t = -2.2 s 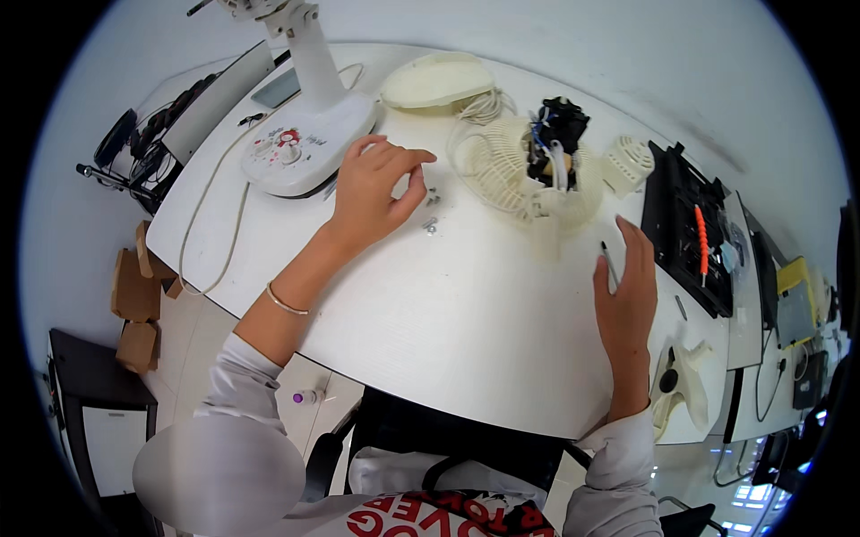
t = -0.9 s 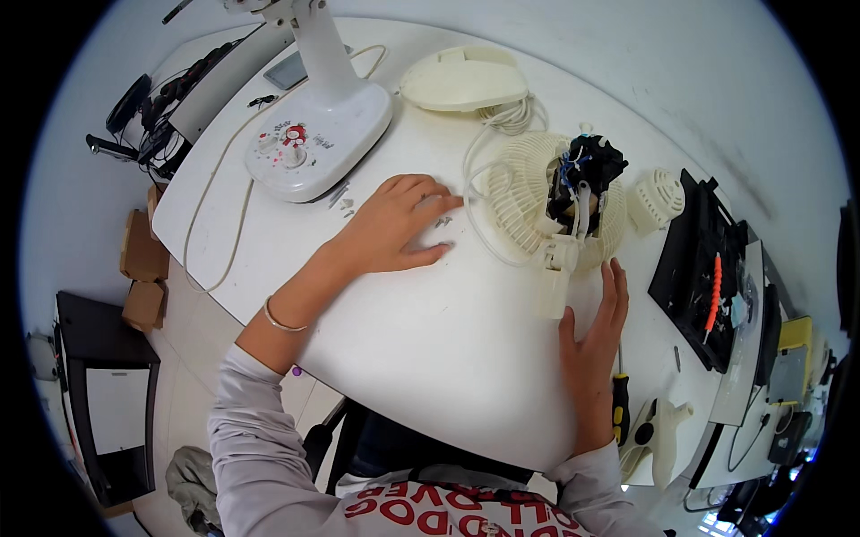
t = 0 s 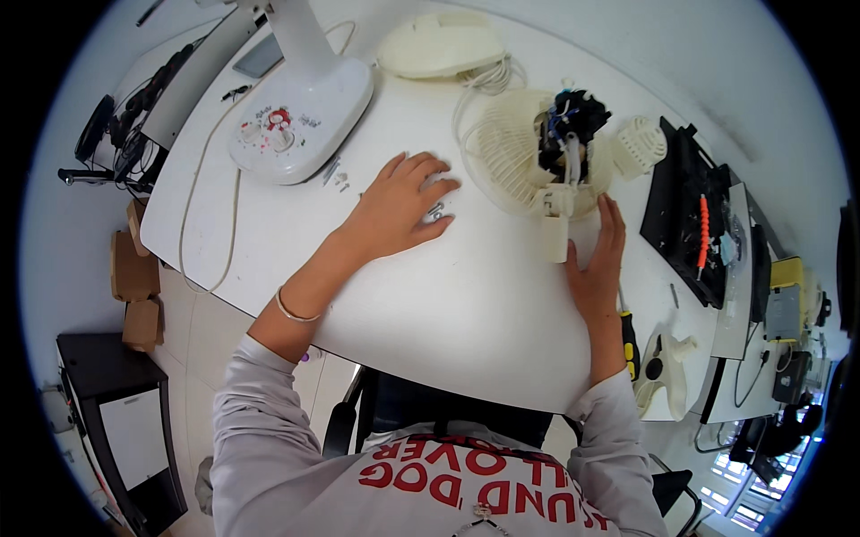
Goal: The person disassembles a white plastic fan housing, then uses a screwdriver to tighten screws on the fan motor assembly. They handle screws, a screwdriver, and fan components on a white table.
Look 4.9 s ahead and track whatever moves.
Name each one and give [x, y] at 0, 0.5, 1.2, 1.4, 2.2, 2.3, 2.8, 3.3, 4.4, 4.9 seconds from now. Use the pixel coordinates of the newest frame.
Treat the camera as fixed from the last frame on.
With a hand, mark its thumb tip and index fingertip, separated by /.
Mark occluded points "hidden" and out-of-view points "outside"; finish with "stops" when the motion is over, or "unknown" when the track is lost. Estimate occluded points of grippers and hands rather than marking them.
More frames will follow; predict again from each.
black and yellow screwdriver: [625, 313] [625, 313] [625, 313] [625, 313] [625, 315] [626, 316] [644, 350] [627, 351] [672, 264] [626, 217]
fan motor assembly with cream grille: [558, 154] [555, 153] [559, 164] [559, 189] [558, 203] stops
right hand: [574, 243]/[602, 196] [552, 208]/[592, 161] [545, 220]/[596, 179] [543, 245]/[599, 202] [621, 339]/[638, 318] [622, 339]/[637, 319] [634, 376]/[655, 355] [616, 376]/[633, 357] [592, 242]/[610, 248] [568, 212]/[592, 215]

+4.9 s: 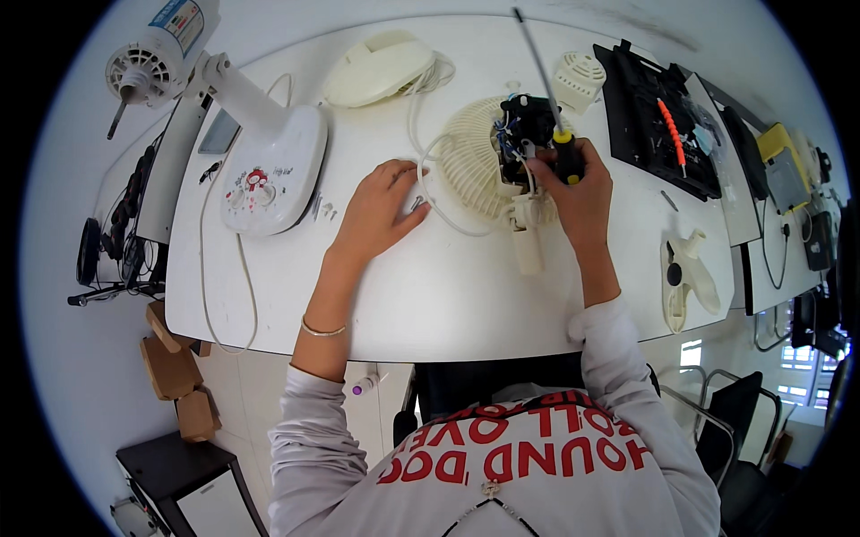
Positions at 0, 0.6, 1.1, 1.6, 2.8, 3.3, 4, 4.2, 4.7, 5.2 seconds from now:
black and yellow screwdriver: [562, 137] [574, 140] [546, 149] [549, 157] [578, 158] [584, 164] [583, 156] [576, 155] [571, 152] [577, 138]
left hand: [425, 205]/[422, 174] [418, 198]/[418, 172] [489, 153]/[507, 139] [509, 155]/[521, 129] [512, 156]/[525, 128] [513, 155]/[524, 126] [531, 235]/[532, 216] [530, 230]/[532, 215] [520, 155]/[522, 137] [526, 152]/[531, 131]
right hand: [531, 162]/[553, 156] [535, 164]/[553, 159] [531, 168]/[550, 153] [526, 178]/[534, 169] [552, 177]/[558, 176] [559, 183]/[566, 184] [553, 170]/[554, 169] [547, 170]/[551, 172] [545, 172]/[549, 174] [546, 156]/[557, 136]

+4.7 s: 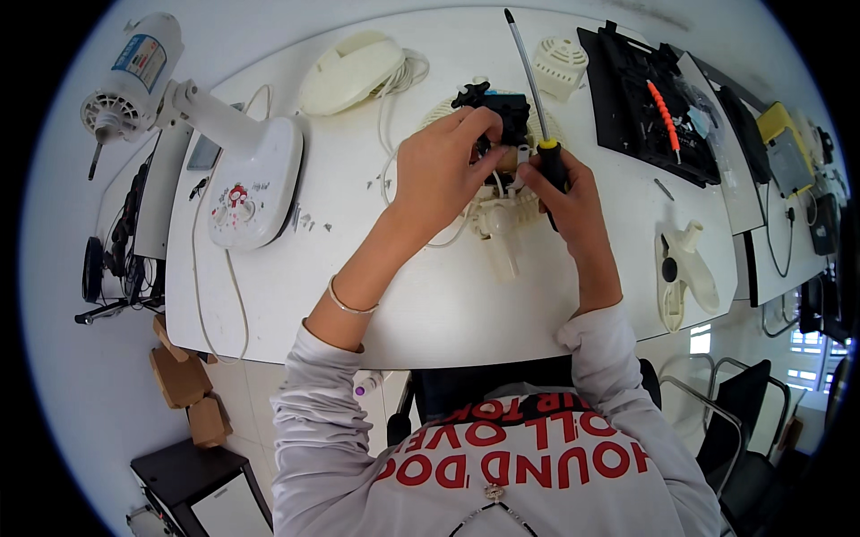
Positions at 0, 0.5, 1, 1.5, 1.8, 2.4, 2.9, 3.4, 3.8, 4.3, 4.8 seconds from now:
black and yellow screwdriver: [547, 145] [552, 128] [548, 129] [561, 126] [576, 121] [552, 112] [547, 114] stops
left hand: [493, 152]/[492, 133] [499, 148]/[500, 125] [499, 147]/[505, 131] [506, 144]/[510, 131] [504, 142]/[511, 132] [508, 144]/[511, 135] [510, 147]/[510, 129] [509, 148]/[509, 128] [507, 149]/[509, 129] [510, 153]/[514, 137] [515, 148]/[517, 135]
right hand: [521, 167]/[527, 169] [519, 151]/[532, 128] [518, 151]/[522, 134] [535, 140]/[536, 130] [557, 138]/[557, 134] [532, 135]/[534, 124] [525, 142]/[532, 134] [521, 140]/[529, 132] [517, 145]/[524, 139] [514, 141]/[523, 141] [513, 154]/[526, 140]

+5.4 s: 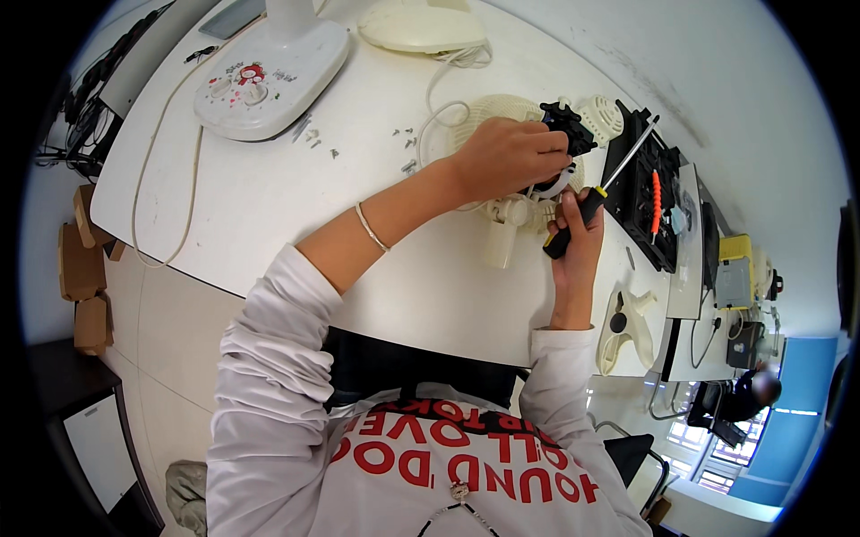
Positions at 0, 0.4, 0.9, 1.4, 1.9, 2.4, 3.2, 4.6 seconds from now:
black and yellow screwdriver: [599, 192] [593, 189] [588, 192] [586, 193] [580, 191] [578, 191] [586, 193] [590, 164]
left hand: [551, 169]/[557, 161] [551, 169]/[563, 167] [544, 162]/[562, 163] [538, 157]/[547, 153] [555, 175]/[546, 161] [562, 179]/[543, 172] [531, 170]/[510, 157] [531, 163]/[529, 135]
right hand: [568, 195]/[578, 196] [551, 187]/[569, 191] [542, 191]/[559, 185] [538, 191]/[554, 188] [535, 192]/[551, 189] [536, 191]/[549, 190] [557, 190]/[559, 187] [553, 161]/[556, 151]

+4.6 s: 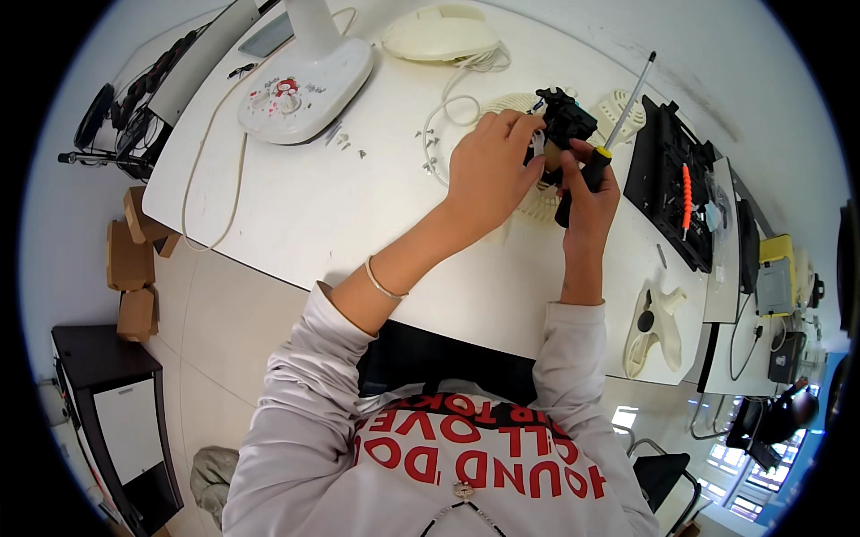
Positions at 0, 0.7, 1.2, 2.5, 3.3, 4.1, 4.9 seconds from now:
black and yellow screwdriver: [603, 153] [609, 156] [608, 157] [591, 162] [592, 158] [600, 161] [605, 172]
left hand: [542, 155]/[535, 127] [546, 159]/[545, 132] [545, 153]/[547, 133] [543, 156]/[542, 135] [544, 152]/[554, 138] [544, 154]/[551, 142] [537, 200]/[541, 176]
right hand: [565, 152]/[569, 143] [573, 154]/[574, 149] [571, 153]/[573, 148] [559, 159]/[558, 154] [556, 159]/[561, 156] [571, 159]/[571, 155] [571, 181]/[574, 169]

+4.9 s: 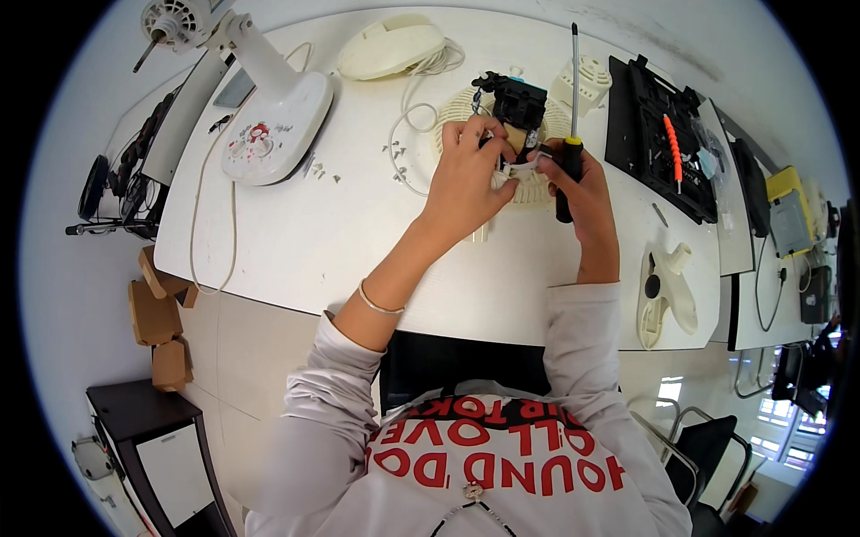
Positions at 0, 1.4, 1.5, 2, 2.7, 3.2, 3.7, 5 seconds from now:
black and yellow screwdriver: [572, 141] [578, 142] [577, 142] [582, 144] [575, 136] [578, 140] [575, 133] [573, 114]
left hand: [511, 185]/[508, 160] [515, 179]/[508, 159] [515, 179]/[508, 158] [515, 181]/[508, 159] [515, 177]/[505, 159] [514, 167]/[513, 156] [523, 165]/[520, 157] [524, 161]/[524, 120]
right hand: [539, 158]/[542, 146] [543, 153]/[549, 145] [544, 152]/[550, 144] [547, 151]/[556, 146] [542, 139]/[544, 130] [549, 139]/[546, 128] [544, 132]/[546, 127] [541, 125]/[549, 120]

